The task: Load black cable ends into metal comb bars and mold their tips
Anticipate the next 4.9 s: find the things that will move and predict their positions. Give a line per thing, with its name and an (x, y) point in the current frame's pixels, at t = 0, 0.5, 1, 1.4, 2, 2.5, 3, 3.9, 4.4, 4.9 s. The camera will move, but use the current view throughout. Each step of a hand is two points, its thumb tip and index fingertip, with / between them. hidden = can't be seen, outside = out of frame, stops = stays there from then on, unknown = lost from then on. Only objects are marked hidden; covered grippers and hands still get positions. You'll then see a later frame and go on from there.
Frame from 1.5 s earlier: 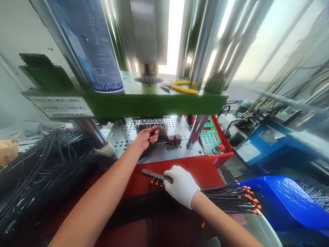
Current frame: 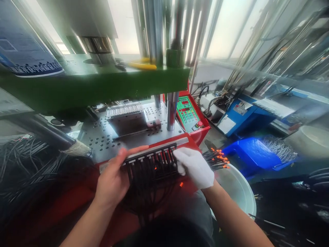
metal comb bar: (147, 152) (141, 148) (153, 148) (172, 160) (187, 160) (187, 162) (181, 135) (192, 134) (186, 133) (165, 141)
bunch of black cables with molded tips: (147, 182) (150, 172) (161, 172) (171, 180) (169, 179) (168, 179) (158, 166) (148, 193) hidden hidden
black plastic mold runner: (163, 172) (270, 179) hidden hidden hidden hidden hidden hidden hidden hidden
left hand: (127, 149)/(146, 149) (126, 143)/(142, 144) (136, 142)/(152, 145) (157, 142)/(168, 151) (167, 180)/(170, 188) (168, 175)/(170, 187) (163, 175)/(167, 177) (149, 201)/(149, 222) unknown
right hand: (174, 148)/(175, 159) (304, 160)/(291, 181) unknown

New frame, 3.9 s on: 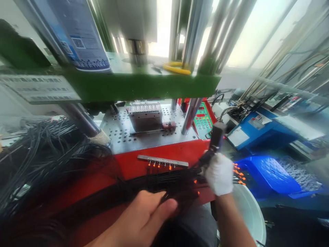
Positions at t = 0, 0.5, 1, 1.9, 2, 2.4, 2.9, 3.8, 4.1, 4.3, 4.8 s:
metal comb bar: (162, 161) (162, 161) (162, 161) (162, 161) (162, 161) (160, 160) (141, 169) (143, 159) (143, 158) (143, 157) (146, 157)
metal comb bar: (216, 142) (205, 139) (179, 144) (182, 147) stops
small bunch of orange-tipped black cables: (158, 178) (158, 178) (158, 178) (163, 192) (162, 192) (140, 197) (135, 199) (142, 198) (142, 197) (140, 194) (139, 192)
right hand: (210, 154)/(205, 166) (207, 148)/(213, 159) (179, 151)/(185, 148) (194, 188)/(177, 170) (183, 189)/(170, 177) (176, 167)/(178, 166) (151, 168)/(160, 182) (161, 170)/(151, 167) (159, 171)/(150, 166) (158, 172)/(152, 163) (164, 167)/(153, 169)

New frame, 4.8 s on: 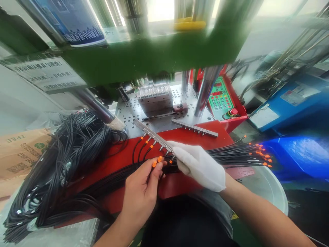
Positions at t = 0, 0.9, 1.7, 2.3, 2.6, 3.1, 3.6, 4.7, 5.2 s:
metal comb bar: (157, 138) (156, 138) (157, 137) (157, 138) (158, 139) (160, 140) (162, 126) hidden hidden
small bunch of orange-tipped black cables: (154, 169) (153, 167) (155, 166) (155, 167) (155, 168) (157, 169) (158, 156) (163, 126) (164, 120)
left hand: (163, 168)/(166, 163) (162, 167)/(165, 161) (154, 166)/(158, 160) (156, 165)/(156, 159) (157, 163)/(158, 159) (162, 158)/(161, 159) (117, 112)/(126, 115) unknown
right hand: (176, 147)/(165, 149) (173, 153)/(166, 150) (178, 150)/(170, 156) (177, 150)/(176, 164) (175, 151)/(172, 162) (175, 151)/(169, 160) (181, 123)/(181, 138) unknown

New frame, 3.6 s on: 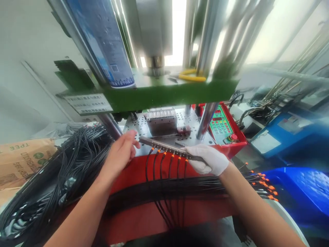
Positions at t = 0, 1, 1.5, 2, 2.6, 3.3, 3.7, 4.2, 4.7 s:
small bunch of orange-tipped black cables: (164, 178) (168, 147) (169, 140) (168, 140) (167, 138) (168, 140) (168, 140) (166, 140) (168, 143)

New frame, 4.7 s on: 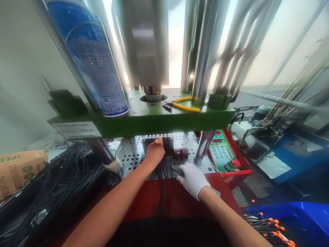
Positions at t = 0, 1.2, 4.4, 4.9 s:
small bunch of orange-tipped black cables: (163, 168) (165, 168) (167, 181) (167, 181)
left hand: (158, 146)/(160, 140) (170, 142)/(168, 141) unknown

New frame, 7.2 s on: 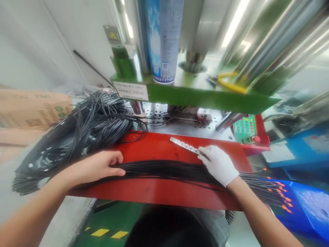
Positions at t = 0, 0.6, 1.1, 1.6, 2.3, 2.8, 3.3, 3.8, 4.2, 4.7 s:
small bunch of orange-tipped black cables: hidden (140, 159) (134, 157) (131, 157) (125, 160) (179, 154) (224, 192) (208, 172) (219, 173) (210, 169)
left hand: (125, 170)/(119, 169) (120, 158)/(115, 168) (119, 160)/(122, 158) (114, 166)/(120, 159) (101, 169)/(105, 165) unknown
right hand: (201, 155)/(199, 151) (168, 156)/(169, 144) (150, 160)/(147, 157) (148, 159)/(145, 157) (145, 164)/(152, 165) (213, 161)/(209, 160) (224, 157)/(224, 160) (205, 160)/(198, 156) (247, 148)/(232, 133) (231, 150)/(220, 136)

